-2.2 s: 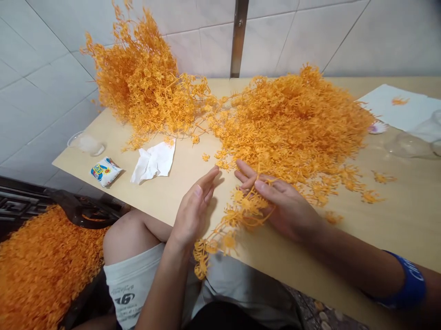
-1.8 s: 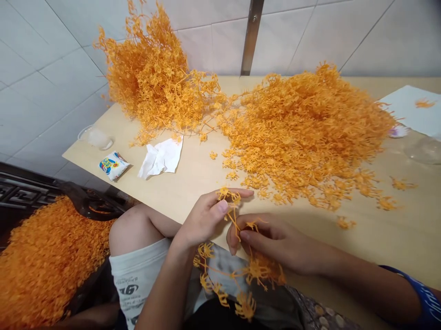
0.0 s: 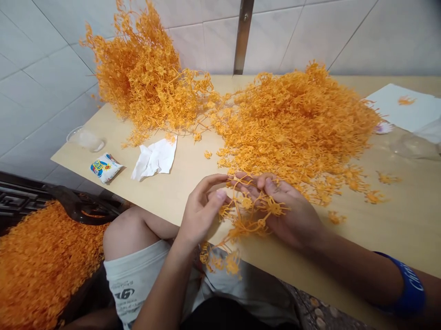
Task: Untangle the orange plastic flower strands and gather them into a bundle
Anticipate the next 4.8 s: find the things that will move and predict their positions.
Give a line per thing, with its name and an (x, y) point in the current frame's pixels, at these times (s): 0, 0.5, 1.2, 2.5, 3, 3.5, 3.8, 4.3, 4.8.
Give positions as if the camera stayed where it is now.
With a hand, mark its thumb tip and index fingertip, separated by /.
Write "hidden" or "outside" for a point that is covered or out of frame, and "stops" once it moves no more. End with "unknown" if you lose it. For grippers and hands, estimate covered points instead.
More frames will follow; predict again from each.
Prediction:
orange plastic flower strand: (243, 216) (240, 214) (234, 213) (233, 219) (238, 222) (235, 228) (235, 232) (238, 231) (238, 229)
left hand: (227, 191)/(230, 179) (232, 193)/(239, 192) (230, 191)/(227, 183) (237, 204)/(250, 187) (241, 214)/(254, 183) (237, 209)/(256, 192) (238, 210)/(257, 198) (234, 202)/(252, 199) (227, 199)/(241, 195)
right hand: (261, 176)/(262, 190) (246, 191)/(245, 189) (243, 196)/(244, 183) (233, 202)/(232, 195) (237, 208)/(226, 204) (230, 219)/(229, 223) (230, 219)/(231, 230) (235, 219)/(259, 237) (232, 210)/(253, 230)

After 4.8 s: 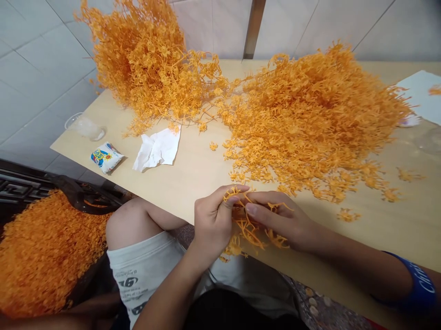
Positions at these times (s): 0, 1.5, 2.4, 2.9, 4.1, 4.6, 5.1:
orange plastic flower strand: (247, 224) (251, 211) (242, 217) (229, 223) (264, 196) (244, 207) (263, 238)
left hand: (235, 192)/(249, 188) (245, 202)/(246, 190) (245, 205)/(238, 208) (222, 184)/(215, 196) (192, 180)/(210, 157) (212, 187)/(230, 172) (246, 220)/(273, 207)
right hand: (242, 204)/(262, 225) (264, 188)/(262, 187) (228, 218)/(231, 213) (237, 217)/(257, 236) (273, 193)/(261, 210) (243, 229)/(230, 224) (279, 220)/(228, 231)

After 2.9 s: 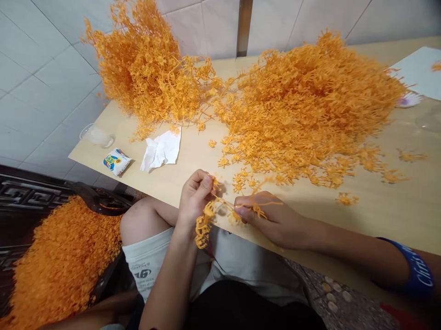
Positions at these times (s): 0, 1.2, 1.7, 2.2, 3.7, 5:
orange plastic flower strand: (227, 211) (256, 184) (239, 195) (256, 221) (263, 231) (273, 235)
left hand: (218, 177)/(214, 189) (191, 174)/(207, 154) (210, 180)/(226, 165) (240, 206)/(266, 194) (234, 191)/(235, 199) (227, 179)/(230, 194)
right hand: (232, 204)/(255, 222) (263, 180)/(256, 197) (239, 214)/(228, 212) (266, 202)/(226, 218) (230, 218)/(240, 229) (244, 235)/(272, 234)

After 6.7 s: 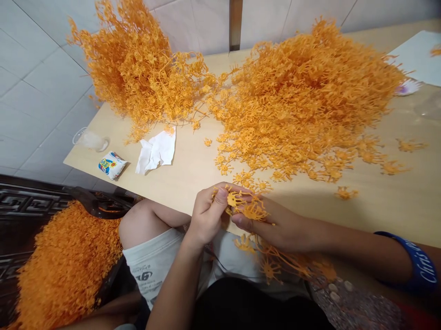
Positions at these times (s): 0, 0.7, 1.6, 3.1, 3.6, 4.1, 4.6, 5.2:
orange plastic flower strand: (262, 229) (262, 228) (263, 236) (265, 233) (265, 237) (266, 230) (269, 236) (266, 239)
left hand: (226, 187)/(249, 195) (216, 186)/(235, 163) (221, 177)/(229, 156) (239, 189)/(251, 189) (197, 167)/(208, 176) (232, 185)/(242, 168) (255, 196)/(253, 190) (211, 171)/(208, 182)
right hand: (227, 216)/(224, 222) (229, 208)/(253, 227) (231, 238)/(233, 249) (226, 213)/(242, 227) (233, 219)/(260, 236) (230, 198)/(240, 216) (233, 207)/(245, 218) (225, 208)/(246, 227)

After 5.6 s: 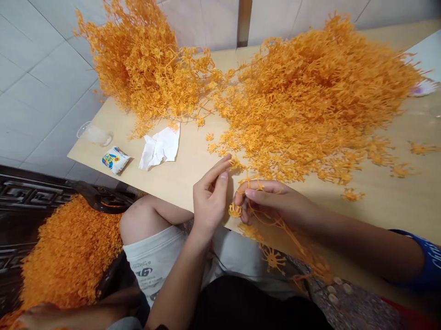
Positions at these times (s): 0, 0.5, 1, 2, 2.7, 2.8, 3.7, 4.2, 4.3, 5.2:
orange plastic flower strand: (271, 229) (272, 216) (271, 217) (256, 205) (255, 207) (254, 206) (267, 226) (279, 213) (280, 211) (254, 202)
left hand: (227, 171)/(232, 161) (223, 166)/(230, 162) (217, 168)/(227, 161) (213, 168)/(238, 169) (225, 172)/(236, 168) (223, 171)/(236, 171) (234, 169)/(233, 154) (258, 196)/(265, 177) (264, 199)/(261, 182) (247, 186)/(251, 176)
right hand: (242, 192)/(237, 205) (252, 185)/(239, 191) (248, 181)/(235, 187) (261, 166)/(251, 172) (256, 172)/(256, 186) (255, 175)/(260, 193) (276, 169)/(276, 191) (294, 142)/(296, 161) (295, 140)/(298, 159) (238, 196)/(243, 207)

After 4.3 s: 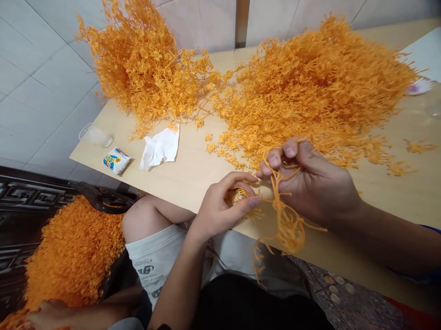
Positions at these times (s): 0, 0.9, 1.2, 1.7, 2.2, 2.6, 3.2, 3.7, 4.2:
orange plastic flower strand: (277, 209) (251, 201) (252, 194) (250, 200) (255, 229) (262, 208) (244, 175) (247, 166) (281, 170)
left hand: (261, 198)/(259, 182) (244, 185)/(248, 176) (237, 191)/(237, 158) (254, 196)/(266, 171) (203, 166)/(224, 178) (214, 168)/(224, 147) (176, 166)/(215, 147) (229, 185)/(228, 156) (234, 178)/(226, 165)
right hand: (291, 140)/(293, 158) (237, 196)/(242, 206) (251, 182)/(259, 199) (242, 197)/(247, 212) (238, 215)/(256, 227) (261, 176)/(264, 199) (257, 160)/(251, 176) (275, 149)/(263, 156) (270, 161)/(269, 160)

